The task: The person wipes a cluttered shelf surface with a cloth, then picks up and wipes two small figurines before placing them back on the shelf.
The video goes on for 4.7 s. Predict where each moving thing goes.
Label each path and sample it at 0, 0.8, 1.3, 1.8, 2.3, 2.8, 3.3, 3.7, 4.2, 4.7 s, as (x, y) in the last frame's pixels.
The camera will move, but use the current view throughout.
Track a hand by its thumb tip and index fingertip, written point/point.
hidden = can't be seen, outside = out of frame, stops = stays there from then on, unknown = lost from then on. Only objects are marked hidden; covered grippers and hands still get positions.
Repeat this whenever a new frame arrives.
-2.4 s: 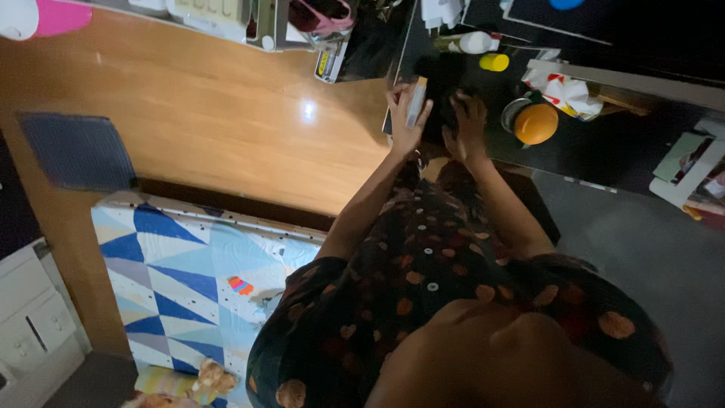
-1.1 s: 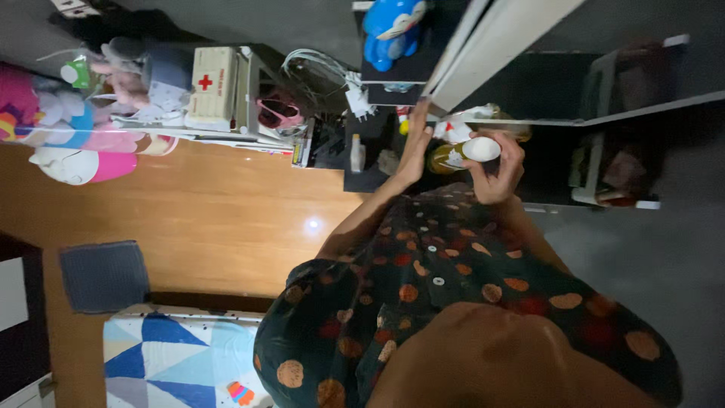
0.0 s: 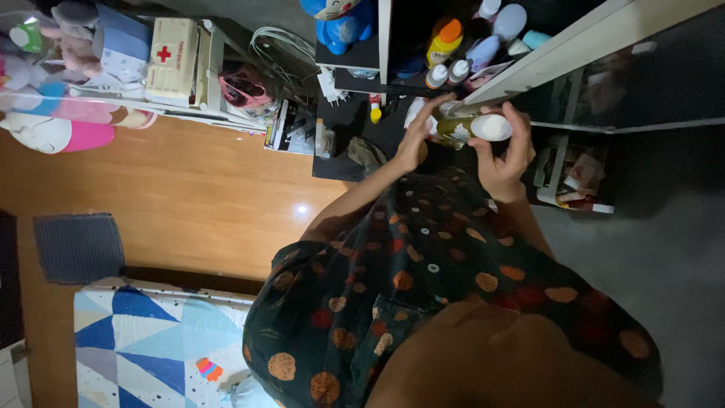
olive-yellow bottle with white cap: (471, 127) (416, 107) (419, 101) (429, 92) (436, 91) (418, 97) (440, 98) (457, 98) (447, 81) (447, 81)
white-framed mirrored cabinet door: (600, 70) (603, 103) (603, 103) (603, 103) (603, 103) (603, 103) (603, 103) (603, 103) (593, 110) (579, 90)
left hand: (430, 121)/(448, 97) (414, 119)/(404, 104) (413, 113)/(407, 98) (417, 107)/(413, 90) (422, 106)/(418, 88) (412, 111)/(405, 95) (425, 111)/(423, 93) (434, 107)/(435, 87) (430, 108)/(418, 82) (403, 134)/(399, 114)
right hand: (468, 134)/(506, 105) (437, 115)/(436, 108) (433, 118)/(436, 98) (443, 123)/(447, 103) (434, 136)/(468, 103) (433, 132)/(460, 100) (434, 135)/(455, 101) (433, 146)/(459, 110) (454, 150)/(486, 136) (425, 140)/(461, 112)

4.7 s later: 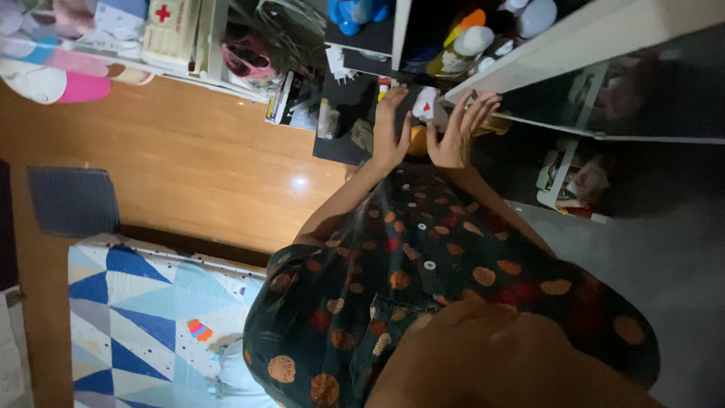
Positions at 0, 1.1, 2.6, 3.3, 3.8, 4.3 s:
white-framed mirrored cabinet door: (600, 74) (397, 98) stops
clear plastic container with white top: (327, 119) (327, 119) (375, 158) (410, 182) (349, 176) (287, 124)
jar with orange lid: (418, 141) (418, 141) (417, 165) (451, 212) (180, 168) (180, 168)
gray-brown cloth: (362, 134) (362, 134) (362, 134) (362, 134) (362, 134) (344, 128)
left hand: (407, 112)/(405, 91) (329, 144)/(304, 126) (366, 167)/(371, 149) (402, 188)/(404, 175) (345, 185)/(339, 172) (289, 130)/(284, 121)
right hand: (430, 120)/(471, 92) (368, 140)/(364, 115) (423, 167)/(448, 140) (440, 183)/(464, 160) (385, 176)/(381, 164) (339, 133)/(343, 117)

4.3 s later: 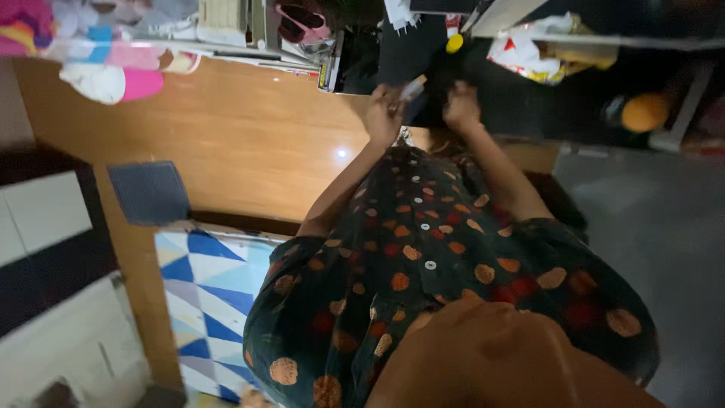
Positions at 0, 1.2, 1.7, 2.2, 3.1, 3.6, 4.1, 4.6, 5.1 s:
clear plastic container with white top: (410, 92) (428, 71) (379, 122) (379, 122) (455, 62) (471, 36) (444, 10) outside outside
gray-brown cloth: (451, 96) hidden (486, 84) stops
large blue Doraemon figurine: hidden outside outside outside (372, 56) (371, 52) (369, 37) (347, 27) (340, 32)
left hand: (404, 99)/(401, 89) (424, 73)/(427, 50) (403, 28)/outside (387, 20)/outside (387, 80)/(382, 58) (378, 74)/(375, 55) (360, 66)/(374, 56) (345, 65)/(356, 46) (342, 72)/(351, 48)
right hand: (443, 102)/(447, 84) (441, 69)/(443, 44) (424, 81)/(465, 7) (401, 103)/(409, 69) (450, 82)/(512, 57) (477, 44)/(508, 19) (512, 57)/(470, 56) (495, 87)/(468, 81) (467, 52)/(466, 28)

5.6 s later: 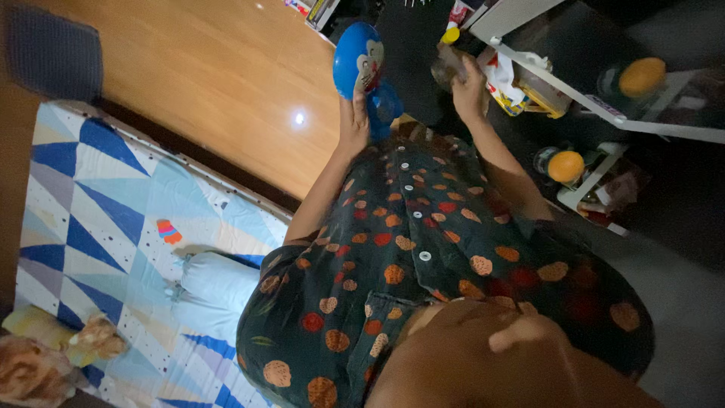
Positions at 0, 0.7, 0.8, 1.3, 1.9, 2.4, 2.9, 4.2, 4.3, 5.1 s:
clear plastic container with white top: (450, 67) (435, 72) stops
gray-brown cloth: (486, 154) (486, 154) (457, 77) (375, 38) (193, 46) (107, 70) (109, 77) (97, 37) outside outside
large blue Doraemon figurine: (366, 77) (377, 76) (376, 75) (365, 81) (369, 106) (339, 75) (328, 83) (323, 82) (311, 68) (256, 51)
left hand: (356, 94)/(358, 67) (366, 85)/(365, 70) (365, 83)/(364, 68) (344, 87)/(357, 66) (360, 99)/(376, 84) (312, 81)/(323, 53) (296, 82)/(323, 66) (301, 90)/(320, 62) (277, 81)/(322, 64) (252, 86)/(274, 44)
right hand: (456, 75)/(461, 54) (467, 86)/(469, 76) (456, 104)/(464, 87) (449, 80)/(461, 58) (376, 11)/outside (294, 84)/(282, 45) (286, 83)/(282, 40) (290, 17)/outside outside (306, 94)/(301, 85)

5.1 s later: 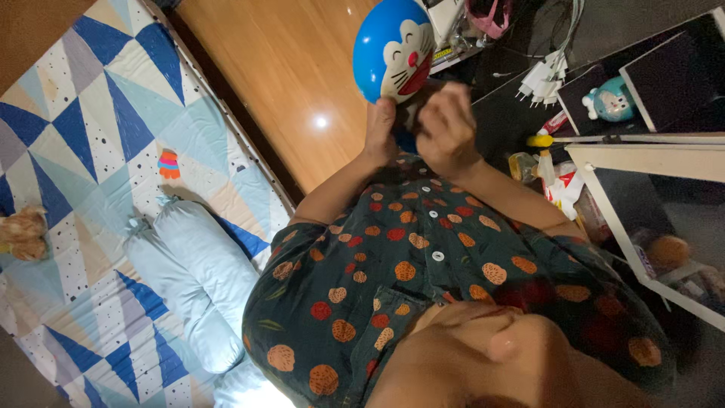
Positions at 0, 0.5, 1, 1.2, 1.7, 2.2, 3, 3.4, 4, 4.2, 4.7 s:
gray-brown cloth: (421, 111) (451, 88) (419, 114) (399, 133) (461, 96) (444, 132) (471, 107) (443, 117) (418, 119) (445, 133) (425, 108)
large blue Doraemon figurine: (397, 74) (403, 91) (397, 85) (400, 82) (388, 83) (386, 86) (380, 85) (387, 74) (390, 81) (389, 85) (404, 76)
left hand: (382, 102)/(407, 71) (355, 98)/(411, 78) (360, 104)/(407, 76) (366, 102)/(407, 76) (332, 84)/(391, 57) (323, 84)/(404, 72) (324, 83)/(399, 66) (334, 76)/(407, 66) (337, 78)/(413, 58) (338, 81)/(406, 62) (391, 97)/(402, 67)
right hand: (419, 125)/(420, 117) (474, 102)/(463, 84) (407, 123)/(426, 119) (406, 143)/(416, 144) (450, 109)/(456, 89) (469, 134)/(459, 127) (479, 114)/(476, 109) (412, 160)/(401, 155) (418, 149)/(420, 129) (436, 148)/(420, 154) (406, 131)/(427, 100)

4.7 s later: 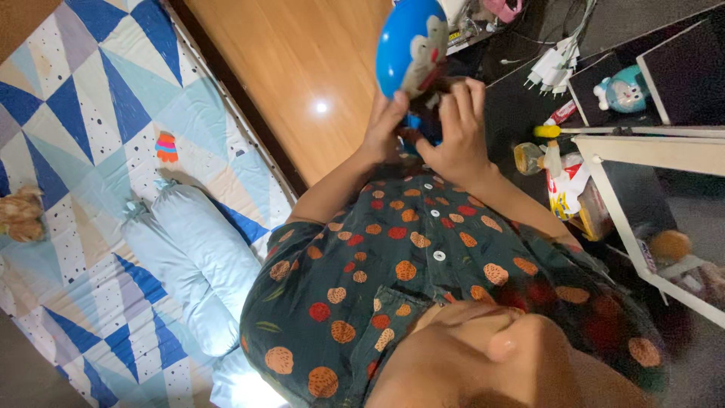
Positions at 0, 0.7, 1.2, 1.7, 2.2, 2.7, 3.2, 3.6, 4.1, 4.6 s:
gray-brown cloth: (434, 104) (479, 107) (487, 103) (466, 94) (458, 132) (460, 152) (494, 140) (489, 160) (515, 137) (524, 126)
large blue Doraemon figurine: (412, 70) (461, 76) (452, 70) (465, 75) (446, 80) (443, 100) (460, 83) (469, 81) (490, 76) (527, 101)
left hand: (399, 93)/(410, 60) (453, 146)/(437, 66) (447, 138)/(423, 72) (450, 146)/(432, 81) (443, 125)/(433, 78) (428, 167)/(448, 125) (412, 102)/(456, 95) (451, 126)/(474, 83) (479, 140)/(497, 91) (503, 132)/(557, 84)
right hand: (413, 129)/(436, 97) (449, 106)/(454, 91) (470, 104)/(482, 101) (459, 118)/(450, 88) (430, 157)/(459, 120) (440, 163)/(451, 144) (405, 162)/(492, 118) (450, 177)/(495, 146) (458, 146)/(479, 145) (503, 120)/(502, 107)

